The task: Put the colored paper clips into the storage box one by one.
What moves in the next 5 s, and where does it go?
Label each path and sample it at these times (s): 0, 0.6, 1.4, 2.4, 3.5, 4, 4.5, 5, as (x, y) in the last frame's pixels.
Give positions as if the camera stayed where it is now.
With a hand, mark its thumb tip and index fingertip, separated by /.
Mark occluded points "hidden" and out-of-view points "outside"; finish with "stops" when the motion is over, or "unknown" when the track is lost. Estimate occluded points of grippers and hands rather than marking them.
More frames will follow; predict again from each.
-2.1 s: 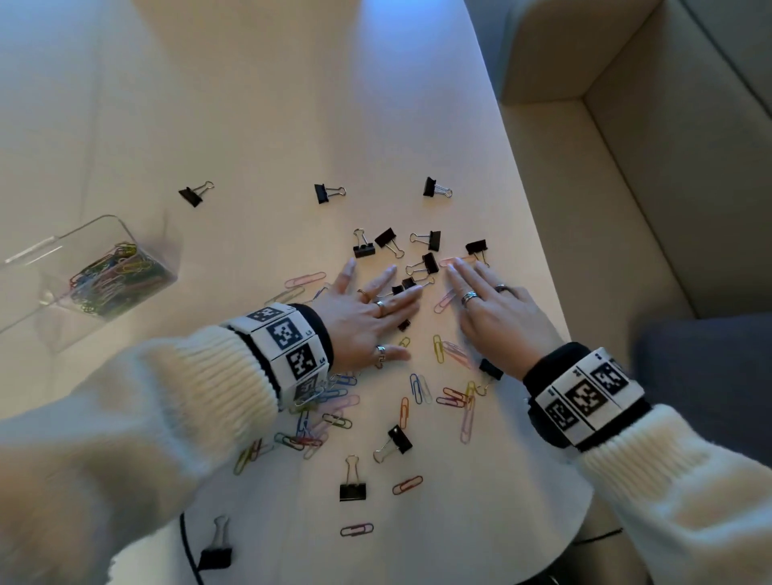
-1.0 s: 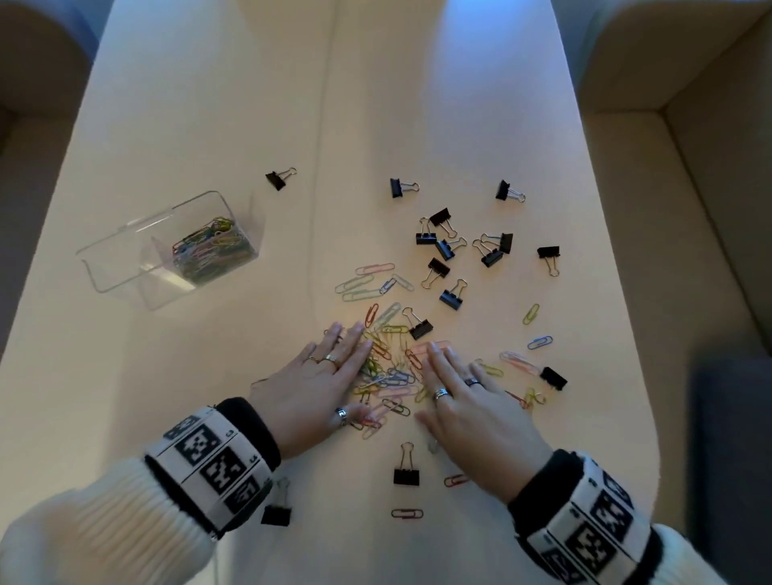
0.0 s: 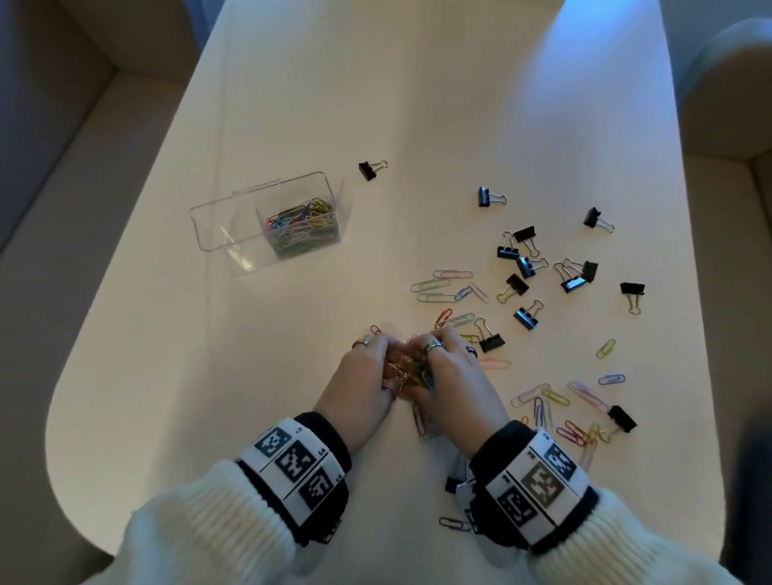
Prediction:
clear plastic storage box: (296, 227) (296, 227) (307, 231) (334, 223) (336, 225) (337, 224) (334, 228) (344, 224)
pile of colored paper clips: (405, 372) (391, 363) (391, 363) (406, 347) (404, 379) stops
small bunch of colored paper clips: (408, 368) (398, 293) (289, 222) hidden hidden hidden hidden hidden
small bunch of colored paper clips: hidden hidden hidden hidden (393, 363) (388, 336) (331, 210) hidden
left hand: (392, 379)/(406, 348) (296, 270)/(288, 198) (269, 256)/(261, 189) (288, 247)/(281, 182) (287, 248)/(282, 184) (288, 249)/(281, 181) (286, 247)/(284, 181) (295, 243)/(293, 177)
right hand: (398, 384)/(403, 345) (379, 302)/(374, 295) (297, 201)/(291, 179) (374, 411)/(378, 381) (385, 359)/(375, 358) (394, 324)/(384, 328) (333, 211)/(325, 199) (361, 195)/(357, 165)

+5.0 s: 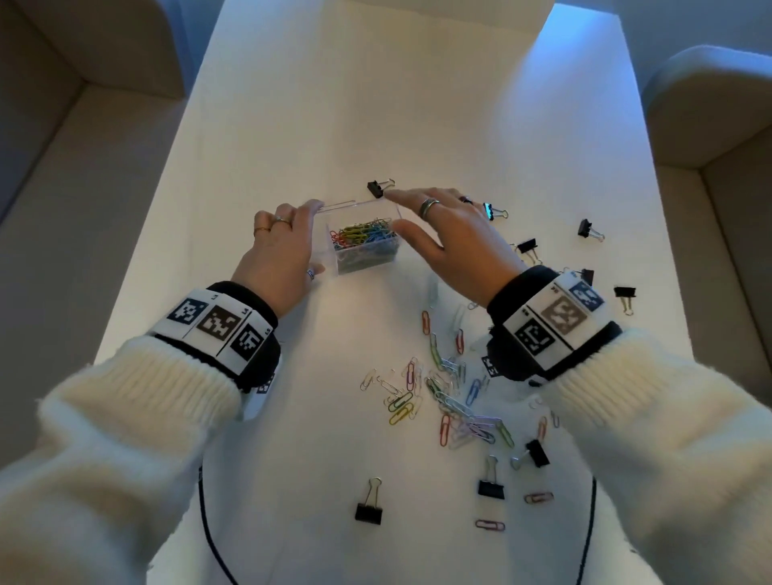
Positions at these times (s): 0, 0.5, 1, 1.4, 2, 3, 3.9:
handful of colored paper clips: hidden hidden hidden hidden hidden (506, 395) (532, 408)
left hand: (318, 264)/(314, 199) (394, 275)/(393, 214) outside/(509, 544) (476, 545)/(495, 546) (517, 439)/(549, 449) (493, 376)/(534, 387) (520, 379)/(560, 388)
right hand: (395, 219)/(385, 190) (606, 326)/(574, 314) (605, 472)/(577, 410) (584, 446)/(575, 421) (572, 433)/(589, 436) (557, 501)/(538, 472) (577, 389)/(568, 388)

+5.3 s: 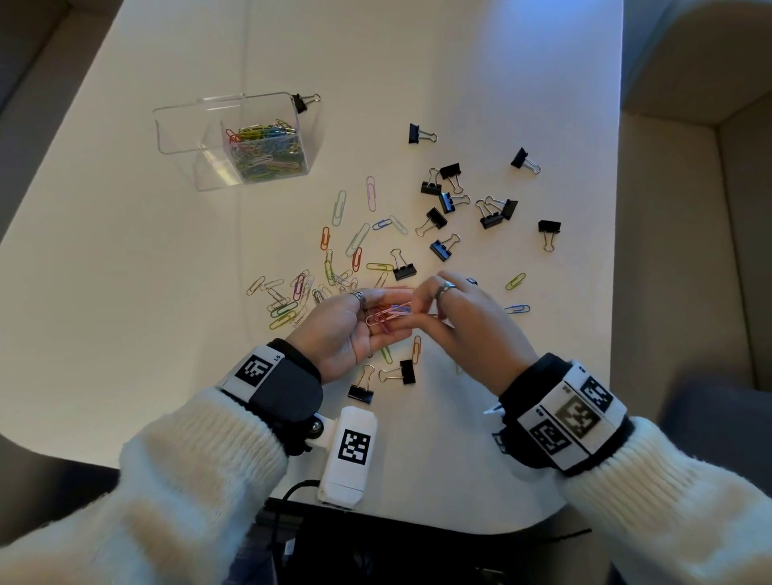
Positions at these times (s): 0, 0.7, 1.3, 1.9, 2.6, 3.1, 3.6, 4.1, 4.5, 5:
handful of colored paper clips: (386, 315) (370, 291) (396, 309) (406, 300) (407, 300) (392, 300) (343, 271) (237, 131) (257, 122) (262, 127)
left hand: (381, 293)/(412, 296) (361, 272)/(395, 275) (397, 284)/(424, 294) (405, 277)/(434, 286) (407, 276)/(437, 283) (388, 278)/(419, 283) (353, 242)/(383, 239) (226, 109)/(251, 100) (219, 97)/(244, 96) (230, 147)/(253, 129)
right hand: (401, 316)/(416, 315) (412, 377)/(399, 345) (412, 308)/(423, 311) (511, 306)/(514, 294) (476, 370)/(481, 366) (461, 334)/(478, 345) (342, 267)/(351, 264) (288, 167)/(284, 85) (280, 154)/(274, 106) (284, 143)/(280, 128)

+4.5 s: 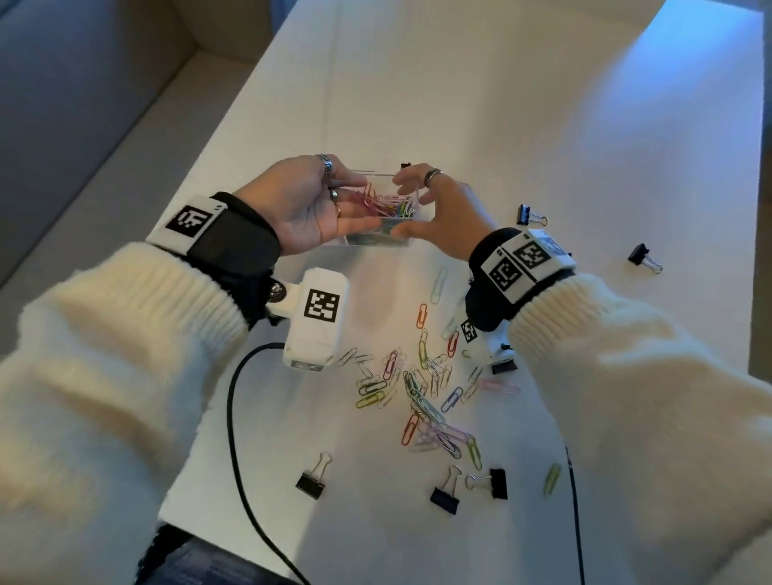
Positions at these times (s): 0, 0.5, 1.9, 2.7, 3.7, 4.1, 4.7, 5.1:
bunch of pink and white paper clips: hidden hidden hidden (429, 325) (380, 332) (352, 338) (347, 340) (356, 356)
left hand: (354, 179)/(376, 178) (350, 221)/(374, 205) (318, 290)/(350, 272) (427, 313)/(436, 304) (382, 301)/(413, 309) (358, 310)/(387, 316) (351, 312)/(377, 314) (362, 327)/(388, 330)
right hand: (393, 229)/(395, 182) (402, 221)/(398, 204) (373, 284)/(368, 274) (477, 343)/(486, 344) (475, 350)/(471, 321) (423, 333)/(433, 296) (411, 425)/(410, 371) (424, 376)/(414, 377)

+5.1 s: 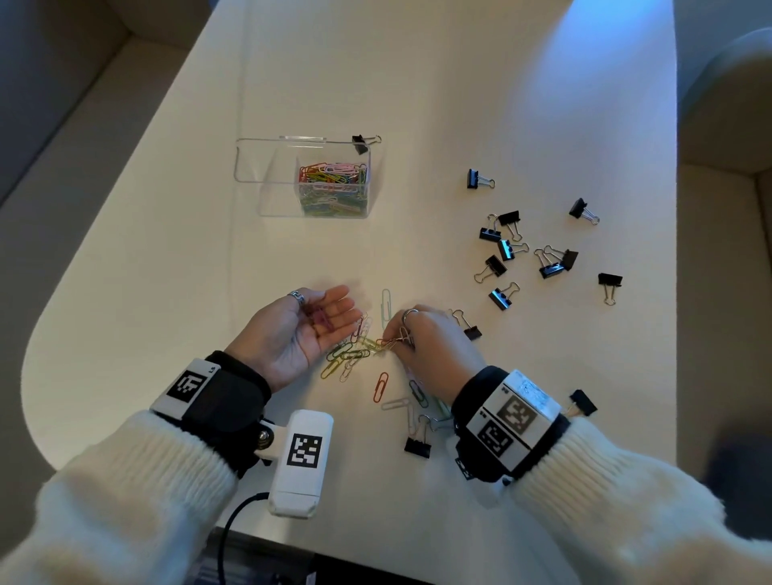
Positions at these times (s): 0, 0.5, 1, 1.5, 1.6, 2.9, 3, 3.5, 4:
bunch of pink and white paper clips: (321, 321) (367, 319) (346, 277) (317, 172) (320, 165) (329, 170) (329, 170) hidden hidden
left hand: (325, 294)/(350, 293) (360, 291)/(387, 299) (349, 242)/(374, 240) (301, 142)/(348, 159) (301, 134)/(348, 163) (319, 191)/(317, 148) (310, 189)/(315, 148) (374, 417)/(365, 391) (405, 397)/(387, 378)
right hand: (389, 336)/(381, 338) (379, 284)/(374, 283) (332, 240)/(321, 229) (342, 192)/(349, 143) (343, 188)/(348, 146) (351, 172)/(354, 182) (365, 163)/(361, 167) (435, 420)/(434, 401) (507, 419)/(514, 387)

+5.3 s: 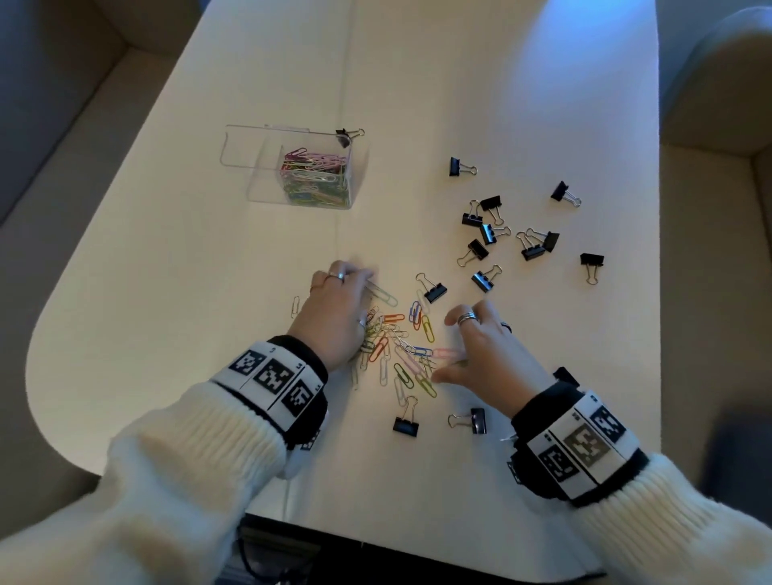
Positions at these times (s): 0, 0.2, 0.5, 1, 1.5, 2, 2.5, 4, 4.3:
pile of colored paper clips: (392, 344) (385, 344) (375, 343) (370, 355) stops
bunch of green and yellow paper clips: hidden hidden hidden (358, 337) (368, 323) (409, 301) (422, 314) (290, 192) (308, 159)
left hand: (364, 308)/(370, 269) (366, 306)/(389, 293) (348, 322)/(370, 308) (327, 325)/(332, 296) (299, 298)/(305, 290) (314, 315)/(334, 324) (362, 362)/(348, 334) (291, 168)/(323, 158) (294, 143)/(331, 153)
right hand: (425, 372)/(441, 317) (399, 362)/(404, 316) (373, 396)/(384, 303) (354, 338)/(359, 323) (362, 320)/(369, 311) (400, 303)/(402, 307) (412, 317)/(416, 319) (325, 185)/(345, 139) (320, 187)/(342, 131)

